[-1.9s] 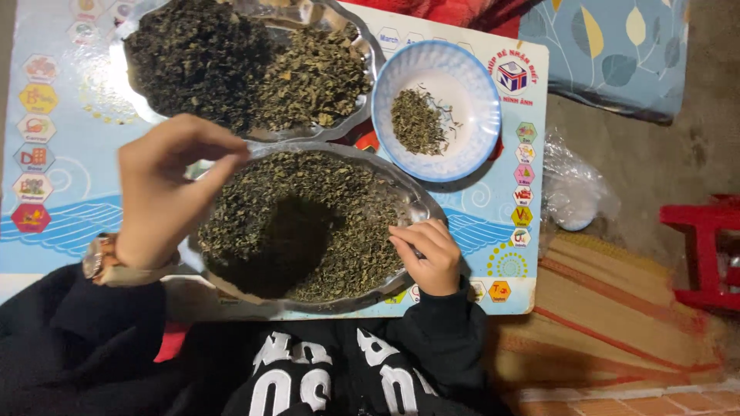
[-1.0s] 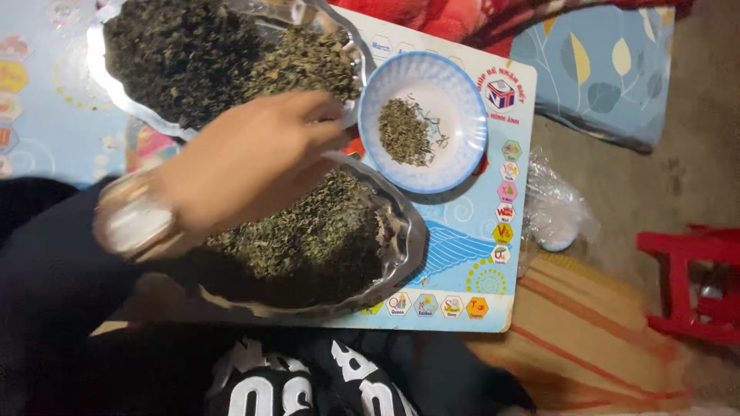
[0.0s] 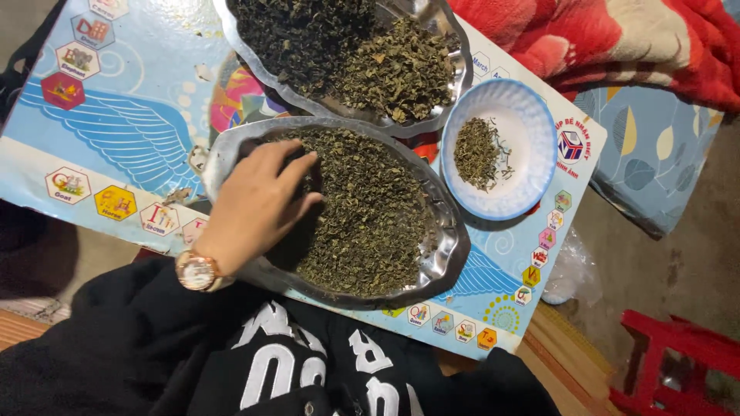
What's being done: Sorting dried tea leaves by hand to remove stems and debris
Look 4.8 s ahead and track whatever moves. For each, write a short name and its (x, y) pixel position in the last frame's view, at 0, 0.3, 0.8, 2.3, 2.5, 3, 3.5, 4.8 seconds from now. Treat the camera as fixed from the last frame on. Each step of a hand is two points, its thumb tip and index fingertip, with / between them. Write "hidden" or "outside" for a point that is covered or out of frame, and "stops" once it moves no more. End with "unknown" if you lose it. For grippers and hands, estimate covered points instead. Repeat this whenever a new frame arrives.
handful of dried tea leaves: hidden hidden hidden hidden hidden (411, 240) (363, 252) (365, 253)
left hand: (319, 194)/(315, 158) (327, 191)/(326, 149) (329, 234)/(354, 163) (325, 193)/(362, 191) (330, 198)/(361, 195) (331, 192)/(370, 190) (369, 208)/(411, 210) (371, 214)/(416, 200)
right hand: (517, 352)/(543, 335) (493, 308)/(530, 274) (363, 249)/(402, 191) (366, 250)/(364, 216) (374, 242)/(368, 222) (409, 240)/(400, 229) (374, 259)/(369, 233) (395, 242)/(393, 243)

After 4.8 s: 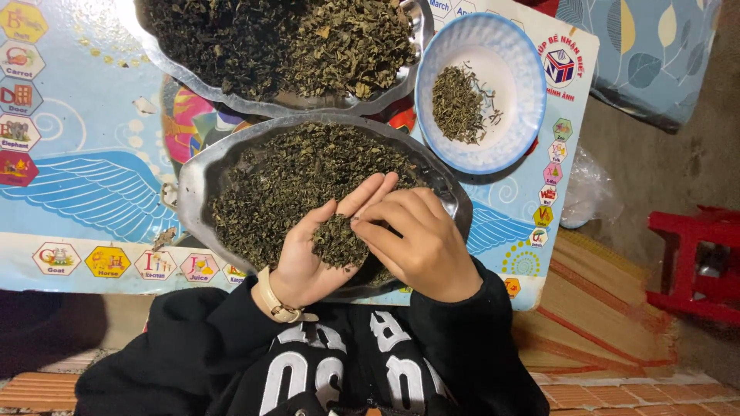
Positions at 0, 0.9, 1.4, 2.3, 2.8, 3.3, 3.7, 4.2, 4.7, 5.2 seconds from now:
right hand: (360, 225)/(359, 227) (374, 224)/(372, 226) (390, 215)/(389, 214) (405, 226)/(409, 214) (352, 244)/(349, 234) (355, 234)/(353, 232) (369, 232)/(363, 233) (349, 245)/(348, 252) (362, 244)/(355, 240) (374, 237)/(369, 242)

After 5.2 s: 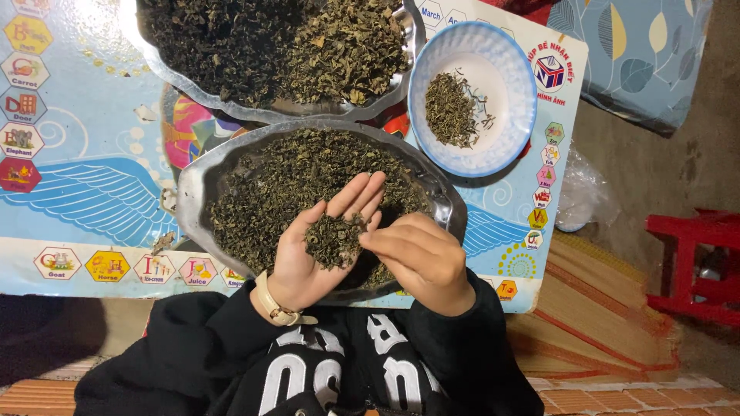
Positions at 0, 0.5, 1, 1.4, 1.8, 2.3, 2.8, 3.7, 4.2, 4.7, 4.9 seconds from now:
handful of dried tea leaves: (333, 240) (334, 241) (334, 242) (329, 239) (326, 239) (326, 241) (323, 242) (332, 240) (333, 236) (367, 224) (387, 217)
left hand: (324, 203)/(365, 173) (323, 201)/(366, 172) (323, 203)/(365, 173) (322, 200)/(360, 167) (322, 201)/(363, 171) (323, 203)/(363, 172) (324, 205)/(365, 172) (324, 205)/(365, 173) (320, 201)/(349, 161) (351, 235)/(364, 172) (307, 210)/(315, 143)
right hand: (368, 238)/(363, 244) (374, 230)/(366, 232) (463, 166)/(469, 149) (335, 251)/(335, 219) (343, 242)/(340, 233) (352, 237)/(343, 237) (339, 241)/(337, 244) (462, 162)/(465, 154) (409, 220)/(374, 182) (399, 198)/(362, 173) (437, 201)/(400, 167)

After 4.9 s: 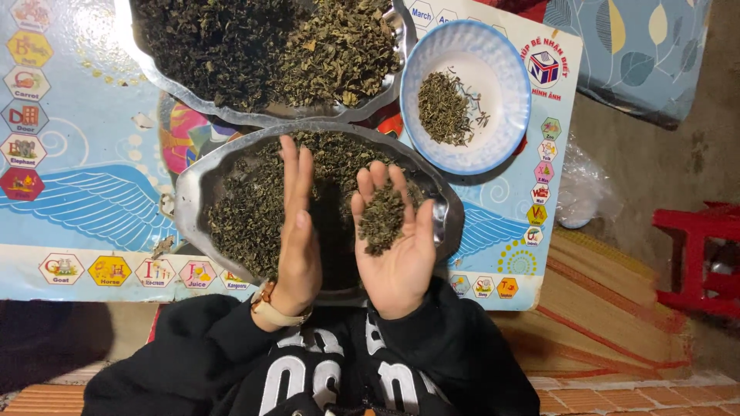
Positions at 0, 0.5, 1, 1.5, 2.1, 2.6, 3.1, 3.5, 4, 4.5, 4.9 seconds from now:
handful of dried tea leaves: (382, 218) (329, 235) (328, 234) (329, 236) hidden hidden hidden hidden hidden hidden hidden
left hand: (298, 213)/(306, 147) (308, 193)/(348, 154) (310, 196)/(349, 153) (310, 196)/(350, 155) (337, 206)/(346, 152) (351, 214)/(375, 195) (328, 242)/(354, 236) (60, 232)/(41, 219) (60, 254)/(56, 253) (139, 234)/(114, 204) (165, 210)/(161, 204)
right hand: (431, 201)/(393, 168) (417, 306)/(368, 221) (355, 304)/(342, 226) (345, 305)/(328, 231) (398, 290)/(403, 202) (405, 280)/(410, 196) (390, 257)/(407, 195) (413, 260)/(422, 215) (423, 263)/(432, 216) stops

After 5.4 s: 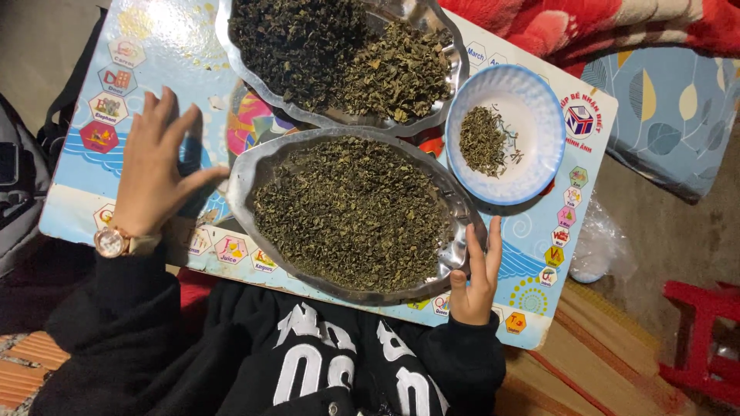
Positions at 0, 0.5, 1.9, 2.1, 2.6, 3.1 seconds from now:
left hand: (226, 180)/(201, 110) (217, 188)/(230, 157) (225, 198)/(234, 203) (228, 192)/(243, 195) (198, 185)/(188, 184) (248, 193)/(246, 192)
right hand: (457, 276)/(469, 228) (458, 275)/(468, 229) (446, 259)/(469, 227) (446, 260)/(469, 228) (446, 260)/(468, 229) (454, 259)/(474, 231)

